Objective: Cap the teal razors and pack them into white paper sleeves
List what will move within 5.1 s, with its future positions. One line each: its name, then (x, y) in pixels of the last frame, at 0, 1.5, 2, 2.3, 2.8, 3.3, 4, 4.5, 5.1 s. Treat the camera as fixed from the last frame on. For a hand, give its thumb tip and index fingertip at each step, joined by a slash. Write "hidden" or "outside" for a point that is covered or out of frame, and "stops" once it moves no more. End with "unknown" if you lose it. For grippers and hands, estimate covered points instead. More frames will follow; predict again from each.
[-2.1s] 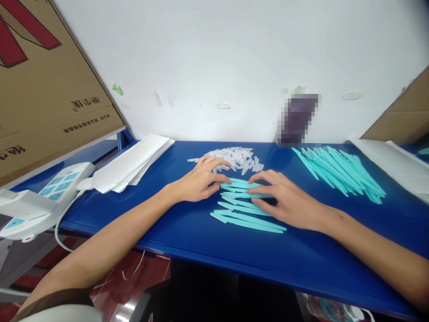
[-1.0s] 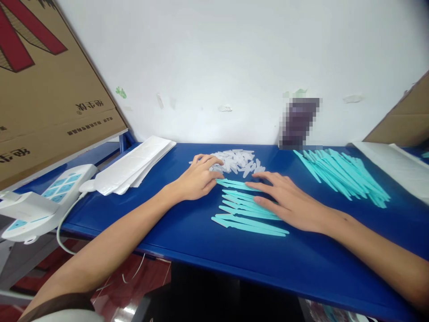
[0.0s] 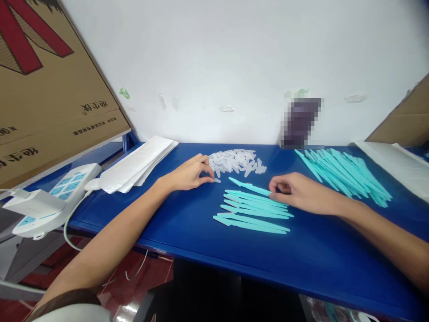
teal razor: (253, 187) (255, 181) (253, 180) (252, 176) (251, 174) (255, 178) (256, 168) (253, 167) (250, 171)
teal razor: (255, 190) (258, 183) (258, 182) (262, 182) (258, 180) (259, 183) (257, 172) (254, 173) (252, 177)
translucent razor cap: (217, 180) (224, 181) (225, 181) (227, 178) (229, 173) (233, 177) hidden hidden hidden
translucent razor cap: hidden hidden hidden hidden hidden (219, 178) (230, 166) (231, 167) (232, 174)
left hand: (215, 181)/(214, 180) (222, 181)/(216, 182) (224, 182)/(217, 184) (225, 179)/(218, 181) (224, 172)/(224, 170) (215, 178)/(219, 180) (227, 168)/(225, 166) (229, 173)/(231, 166) (235, 174)/(223, 152)
right hand: (268, 197)/(279, 201) (273, 181)/(259, 180) (274, 180)/(259, 176) (277, 179)/(262, 176) (271, 176)/(260, 175) (270, 181)/(272, 188) (270, 174)/(270, 182) (268, 174)/(270, 184) (261, 178)/(268, 187)

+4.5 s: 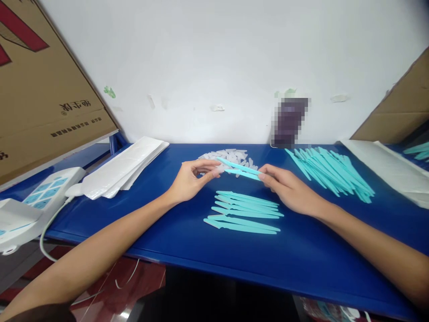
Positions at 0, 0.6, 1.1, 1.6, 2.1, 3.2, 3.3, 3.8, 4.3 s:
teal razor: (243, 168) (239, 173) (242, 183) stops
teal razor: (244, 174) (242, 178) (242, 187) stops
teal razor: (247, 198) (247, 198) (247, 198) (247, 198) (247, 198) (249, 171) (248, 173) (251, 167) (255, 167)
teal razor: (247, 202) (247, 202) (247, 202) (247, 202) (247, 202) (248, 174) (245, 177) (243, 174) (243, 171)
left hand: (220, 174)/(222, 166) (225, 176)/(214, 153) (222, 183)/(223, 181) (208, 174)/(210, 172) (200, 171)/(203, 169) (201, 172)/(202, 170) (203, 170)/(204, 167) (217, 170)/(218, 171) (215, 167)/(218, 165)
right hand: (259, 174)/(262, 184) (252, 178)/(259, 187) (262, 188)/(259, 189) (254, 191)/(263, 195) (251, 203)/(260, 203) (260, 182)/(267, 190) (258, 180)/(264, 189) (259, 175)/(264, 184) (260, 173)/(259, 179)

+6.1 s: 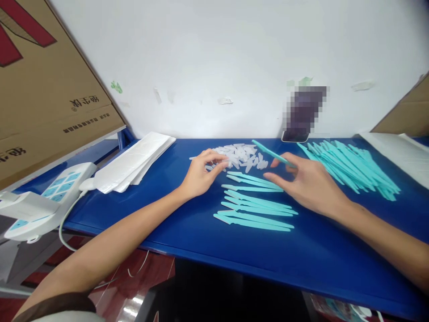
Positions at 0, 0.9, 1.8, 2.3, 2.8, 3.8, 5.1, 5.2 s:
teal razor: (273, 155) (255, 169) (258, 179) hidden hidden hidden hidden hidden
teal razor: (258, 199) (258, 199) (258, 199) (258, 199) (254, 197) (284, 158) (269, 155) (263, 164)
teal razor: (259, 205) (259, 205) (259, 205) (259, 205) (254, 202) (286, 165) (263, 154) (255, 165)
left hand: (229, 164)/(229, 161) (230, 162)/(227, 163) (229, 185)/(241, 177) (232, 185)/(242, 179) (233, 188)/(241, 185) (205, 161)/(208, 161) (210, 172)/(208, 172) (214, 170)/(212, 170)
right hand: (266, 173)/(274, 171) (268, 172)/(260, 170) (266, 177)/(275, 183) (260, 204)/(264, 201) (265, 200)/(267, 202) (277, 163)/(288, 168) (271, 167)/(264, 163) (268, 173)/(261, 172)

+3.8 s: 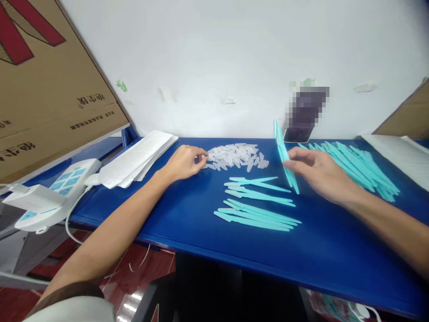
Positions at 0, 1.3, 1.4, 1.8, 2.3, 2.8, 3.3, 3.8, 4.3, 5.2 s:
teal razor: (284, 157) (270, 154) (263, 163) (259, 165) (258, 170) (261, 169) (250, 174) (256, 165) (255, 165) (253, 181)
teal razor: (286, 164) (264, 153) (256, 164) (253, 166) (250, 170) (254, 181) hidden hidden hidden hidden
left hand: (207, 159)/(209, 159) (212, 170)/(209, 170) (216, 168)/(213, 168) (219, 161)/(221, 162) (228, 166)/(231, 168) (226, 159)/(234, 156) (217, 147)/(222, 156) (235, 166)/(229, 163) (236, 167)/(232, 164) (217, 165)/(205, 169)
right hand: (278, 162)/(288, 167) (272, 165)/(264, 163) (268, 171)/(261, 171) (271, 172)/(261, 169) (270, 175)/(256, 171) (272, 173)/(265, 175) (264, 178)/(254, 173) (272, 170)/(262, 166) (272, 169)/(262, 164) (260, 209)/(263, 207)

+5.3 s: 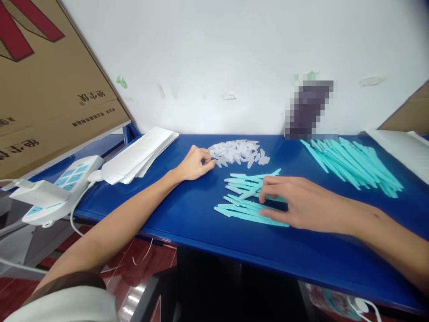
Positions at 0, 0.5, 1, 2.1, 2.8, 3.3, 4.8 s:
teal razor: (256, 204) (258, 200) (262, 162) (261, 160) (260, 163) (256, 168) (257, 170)
teal razor: (255, 207) (256, 203) (259, 164) (256, 162) (255, 165) (249, 168) (256, 175)
left hand: (216, 162)/(202, 168) (215, 158)/(201, 167) (220, 168)/(224, 166) (229, 167)/(228, 162) (235, 172)/(233, 165) (236, 172)/(234, 167) (226, 157)/(221, 161)
right hand: (260, 210)/(266, 208) (269, 209)/(282, 214) (271, 175)/(273, 176) (271, 166)/(270, 171) (272, 170)/(268, 169) (270, 175)/(255, 163) (266, 176)/(267, 180)

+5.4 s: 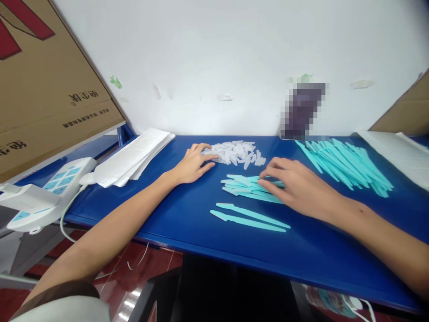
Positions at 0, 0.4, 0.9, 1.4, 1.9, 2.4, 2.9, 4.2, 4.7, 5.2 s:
teal razor: (253, 214) (253, 214) (252, 218) (249, 215) (251, 223) (259, 169) (256, 161) (261, 159) (253, 165) (250, 167)
teal razor: (248, 222) (248, 222) (251, 219) (247, 220) (250, 228) (258, 171) (252, 163) (259, 160) (253, 166) (251, 169)
translucent razor cap: hidden hidden (223, 172) (223, 171) (224, 172) (223, 158) (228, 159) hidden hidden hidden
left hand: (214, 164)/(220, 158) (215, 165)/(216, 161) (221, 172)/(222, 170) (224, 173)/(222, 167) (224, 173)/(224, 171) (221, 162)/(222, 157) (226, 161)/(227, 156) (224, 160)/(226, 154) (227, 166)/(230, 156) (227, 166)/(228, 155)
right hand: (260, 181)/(261, 183) (249, 222)/(255, 212) (262, 224)/(266, 225) (258, 219)/(268, 225) (263, 227)/(266, 224) (267, 178)/(267, 178) (268, 170)/(262, 169) (268, 169)/(260, 165) (266, 173)/(256, 168) (263, 175)/(255, 169)

